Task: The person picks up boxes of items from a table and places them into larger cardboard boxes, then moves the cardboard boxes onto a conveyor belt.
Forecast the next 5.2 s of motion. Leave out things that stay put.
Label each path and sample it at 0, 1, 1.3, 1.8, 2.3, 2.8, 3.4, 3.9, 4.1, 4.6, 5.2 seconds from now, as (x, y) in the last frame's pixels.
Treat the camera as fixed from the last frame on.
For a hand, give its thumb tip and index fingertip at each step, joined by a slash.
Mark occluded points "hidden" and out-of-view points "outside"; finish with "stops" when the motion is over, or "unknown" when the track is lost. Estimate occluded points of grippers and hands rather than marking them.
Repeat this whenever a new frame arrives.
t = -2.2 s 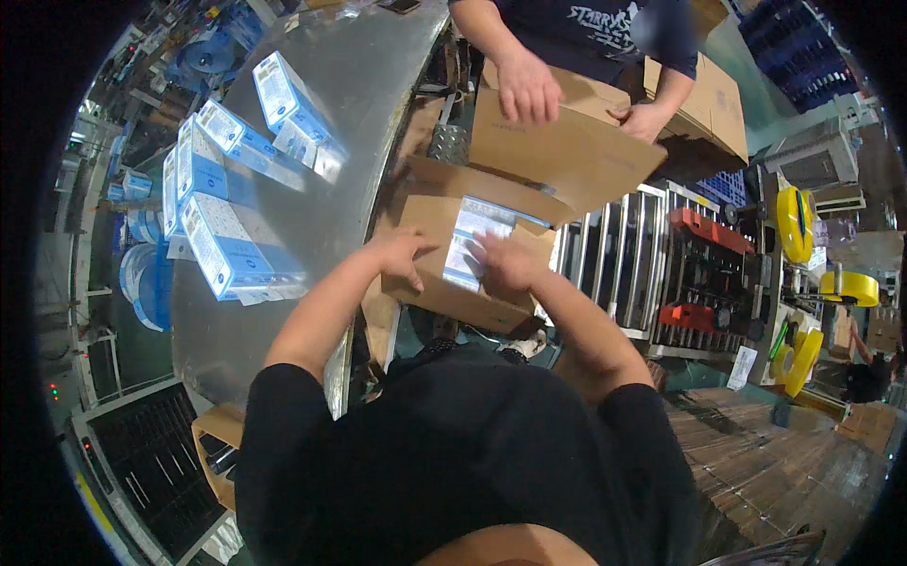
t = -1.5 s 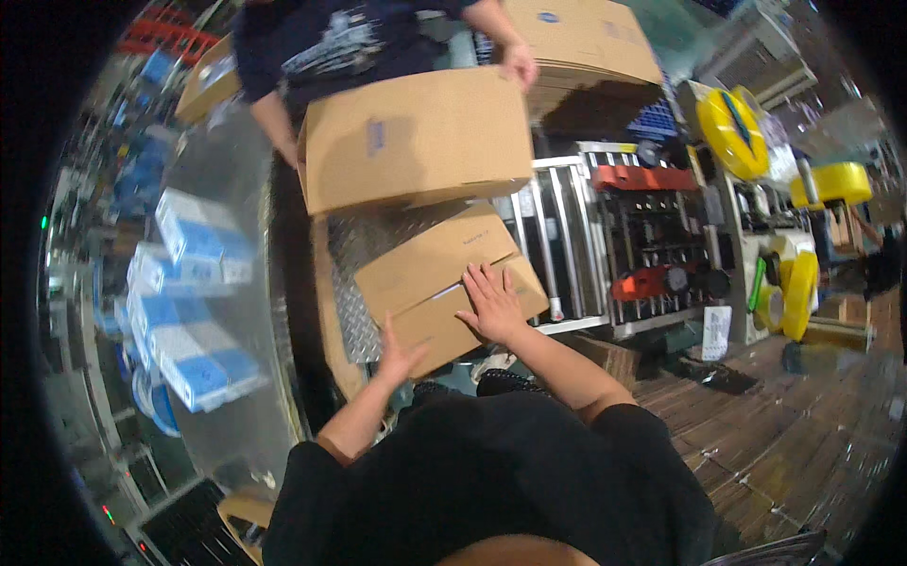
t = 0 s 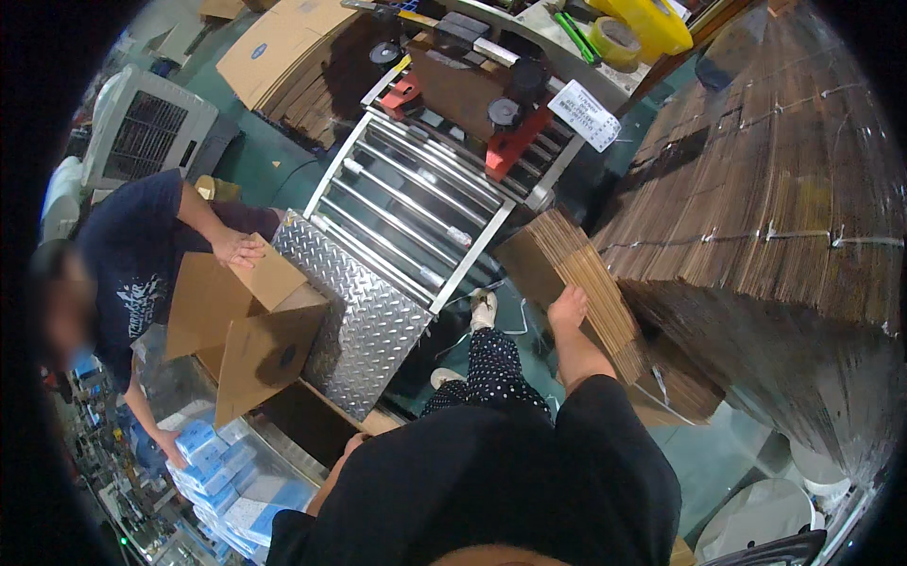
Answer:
brown cardboard box: (546, 276) (608, 380) (407, 385) (339, 419) (298, 424) (341, 372) (322, 377) (300, 380) (316, 396) (318, 424) (309, 414)
three blue and white packs: hidden hidden hidden hidden hidden hidden hidden hidden hidden (278, 526) (215, 523)
left hand: (377, 439)/(366, 434) (379, 418)/(355, 384) (303, 438)/(284, 421) (304, 471)/(304, 461) (283, 481)/(288, 483) (359, 415)/(331, 390) (275, 457)/(276, 451) (263, 447)/(278, 425) (304, 443)/(303, 448) (285, 519)/(267, 527) (210, 498)/(203, 500)
right hand: (563, 296)/(568, 290) (753, 457)/(761, 447) (676, 390)/(674, 379) (363, 386)/(328, 377) (345, 433)/(351, 417) (307, 309)/(269, 289) (403, 307)/(408, 296) (356, 398)/(347, 399) (394, 409)/(382, 405) (339, 454)/(326, 439) (328, 467)/(314, 453)

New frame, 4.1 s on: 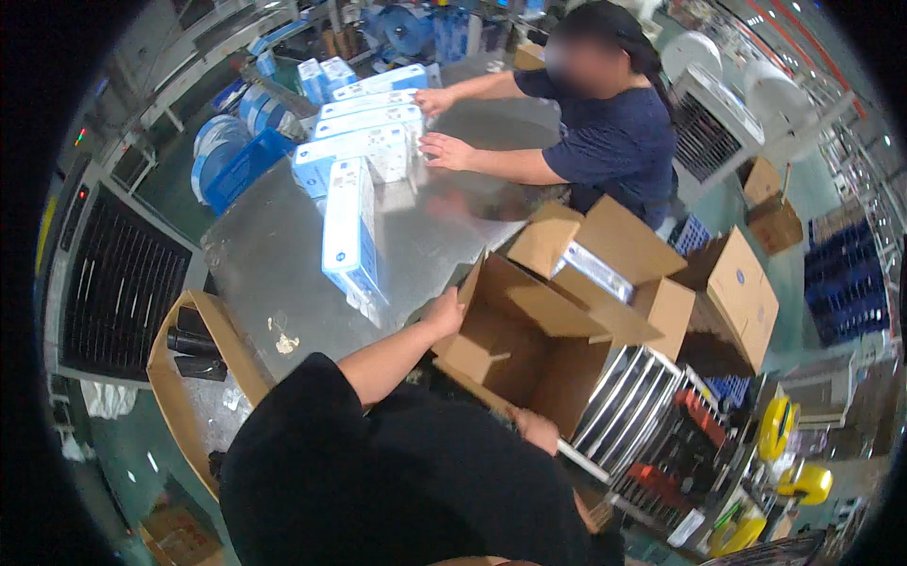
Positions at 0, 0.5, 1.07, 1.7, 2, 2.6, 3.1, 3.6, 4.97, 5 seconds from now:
three blue and white packs: hidden (350, 214) (345, 100) (359, 134) (361, 194) (350, 284) (511, 214) (504, 348) hidden hidden
three blue and white packs: hidden hidden hidden hidden hidden (382, 119) (382, 119) (382, 119) (388, 154) (384, 168)
left hand: (472, 311)/(454, 299) (372, 241)/(352, 197) (398, 123)/(392, 107) (394, 149)/(393, 144) (348, 195)/(341, 152) (306, 285)/(319, 283) (435, 345)/(446, 282) (419, 341)/(415, 319) (370, 186)/(368, 184) (364, 201)/(362, 197)
right hand: (514, 426)/(511, 410) (489, 377)/(500, 361) (480, 364)/(495, 350) (464, 314)/(475, 300) (394, 231)/(427, 220) (382, 299)/(393, 283) (577, 333)/(585, 281) (530, 335)/(539, 331) (446, 187)/(458, 170) (447, 201)/(459, 181)

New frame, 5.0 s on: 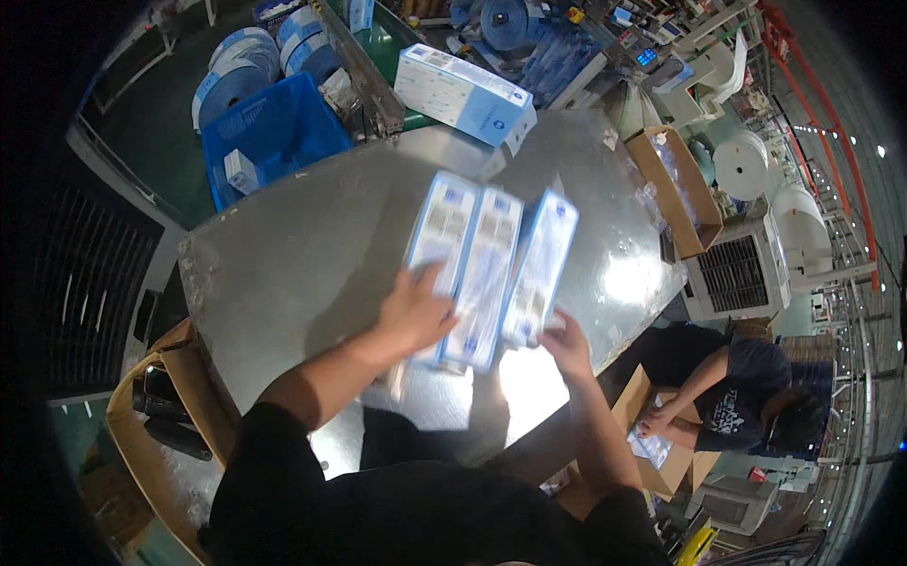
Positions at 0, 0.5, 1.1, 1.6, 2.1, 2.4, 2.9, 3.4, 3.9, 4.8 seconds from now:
brown cardboard box: (570, 488) (570, 488) (570, 488) (570, 488) (570, 488) (570, 488) (570, 488) (570, 488) (578, 501) (626, 535)
three blue and white packs: (486, 276) (490, 390) (575, 520) (546, 473) (559, 488) (559, 488) (559, 488) (559, 488) (559, 488) hidden
small clear plastic bag: hidden hidden hidden hidden (228, 480) (181, 463) (505, 514) (559, 479) hidden hidden
left hand: (451, 323)/(447, 309) (420, 416)/(425, 371) (517, 526)/(515, 508) (218, 437)/(212, 429) (227, 475)/(220, 464) (193, 464)/(190, 458) (501, 519)/(504, 509) (512, 499)/(512, 478) (514, 481)/(547, 455) (576, 527)/(596, 498)
right hand: (537, 338)/(553, 310) (536, 432)/(517, 399) (617, 508)/(630, 486) (542, 506)/(565, 477) (547, 502)/(552, 491) (526, 508)/(530, 497) (512, 513)/(516, 511) (553, 482)/(553, 486) (563, 505)/(580, 490) (599, 529)/(615, 522)

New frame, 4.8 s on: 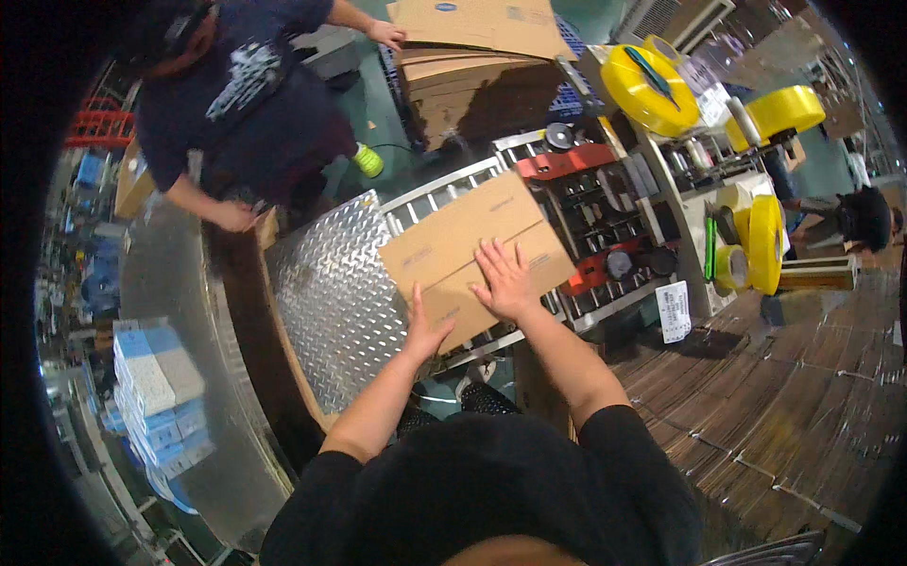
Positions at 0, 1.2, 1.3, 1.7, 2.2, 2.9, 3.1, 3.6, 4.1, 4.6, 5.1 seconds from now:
brown cardboard box: (478, 260) (599, 214) (599, 214) hidden hidden hidden hidden hidden hidden hidden hidden
brown cardboard box: hidden (549, 383) (545, 391) (544, 460) (478, 491) (347, 454) (321, 451) (379, 408) (382, 420) (328, 402) (277, 415)
left hand: (455, 322)/(415, 281) (398, 408)/(380, 386) (391, 397)/(376, 378) (379, 417)/(374, 395) (317, 427)/(285, 405) (271, 431)/(260, 427) (250, 445)/(246, 446) (377, 469)/(362, 427) (379, 443)/(360, 422) (246, 426)/(254, 409) (242, 425)/(239, 399)
right hand: (474, 284)/(481, 249) (554, 398)/(556, 397) (557, 406)/(556, 407) (578, 478)/(587, 478) (627, 562)/(627, 558) (414, 450)/(414, 451) (394, 461)/(416, 454) (439, 342)/(438, 322) (449, 397)/(423, 363) (456, 368)/(451, 351) (366, 455)/(346, 440)

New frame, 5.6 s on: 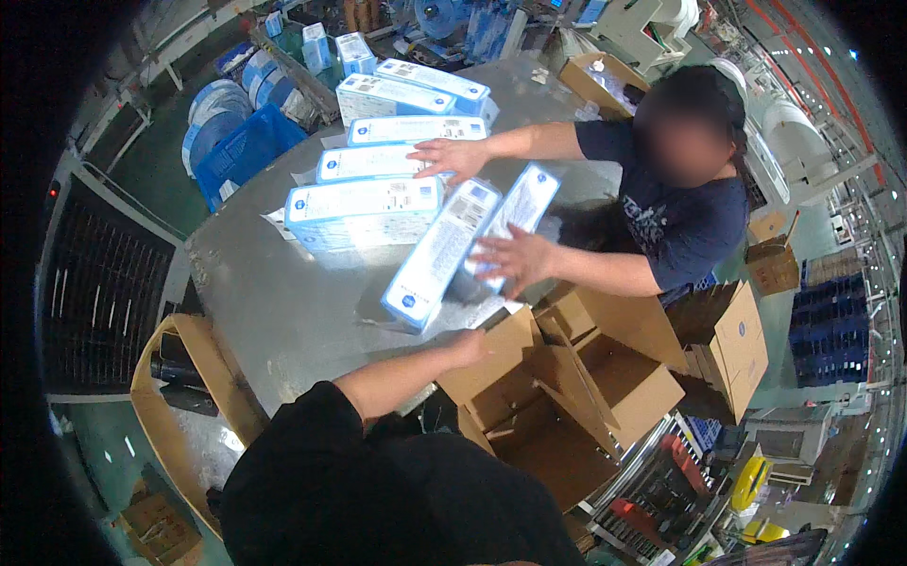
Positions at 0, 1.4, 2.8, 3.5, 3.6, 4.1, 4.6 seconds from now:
brown cardboard box: (531, 417) (550, 388) stops
three blue and white packs: (371, 187) (442, 203) (537, 421) (519, 387) stops
three blue and white packs: hidden (368, 155) (368, 155) (368, 155) (368, 155) (368, 155) (363, 180)
left hand: (493, 354)/(480, 336) (430, 215)/(406, 172) (432, 370)/(428, 339) (248, 451)/(240, 452) (273, 447)/(265, 448) (225, 376)/(226, 364) (397, 229)/(369, 176)
right hand: (501, 468)/(510, 454) (485, 267)/(498, 271) (576, 422)/(591, 403) (503, 412)/(514, 396) (508, 383)/(504, 383) (481, 416)/(482, 404) (475, 418)/(485, 408)

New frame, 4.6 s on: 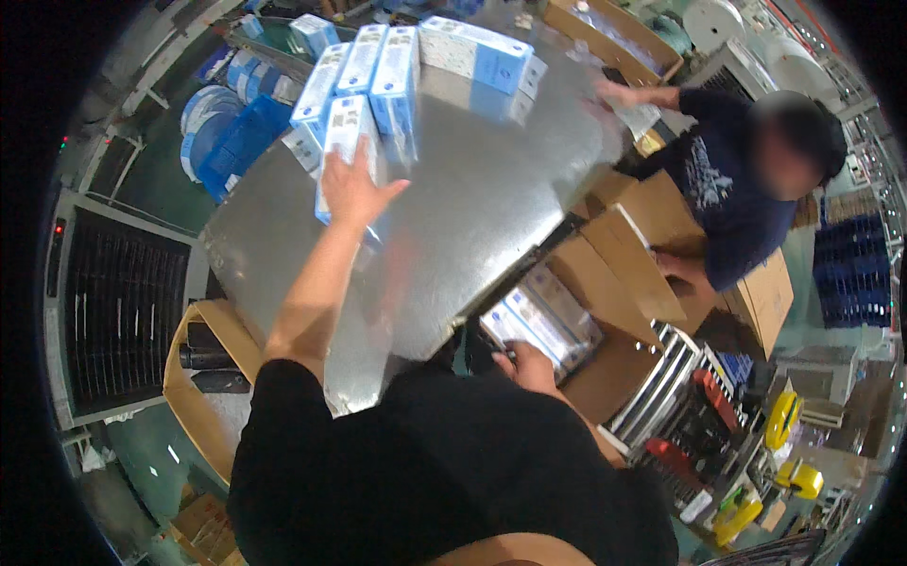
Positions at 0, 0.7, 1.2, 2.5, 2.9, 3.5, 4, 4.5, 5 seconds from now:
brown cardboard box: (574, 318) (574, 318) (574, 318) (574, 318) (581, 336) (555, 339) (656, 381) (687, 401) (697, 413)
three blue and white packs: (357, 141) (406, 85) (468, 137) (563, 332) (570, 337) hidden hidden hidden hidden
left hand: (396, 180)/(360, 134) (407, 76)/(374, 50) (443, 146)/(427, 102) (498, 353)/(497, 356) (494, 357)/(533, 309) (507, 326)/(509, 285) (612, 401)/(630, 355) (667, 423)/(685, 384) (572, 421)/(578, 397)
right hand: (499, 357)/(508, 347) (450, 203)/(503, 180) (484, 177)/(506, 157) (576, 384)/(585, 332) (601, 368)/(599, 366) (556, 392)/(582, 370) (654, 393)/(674, 381) (661, 441)/(680, 444) (565, 488)/(576, 491)

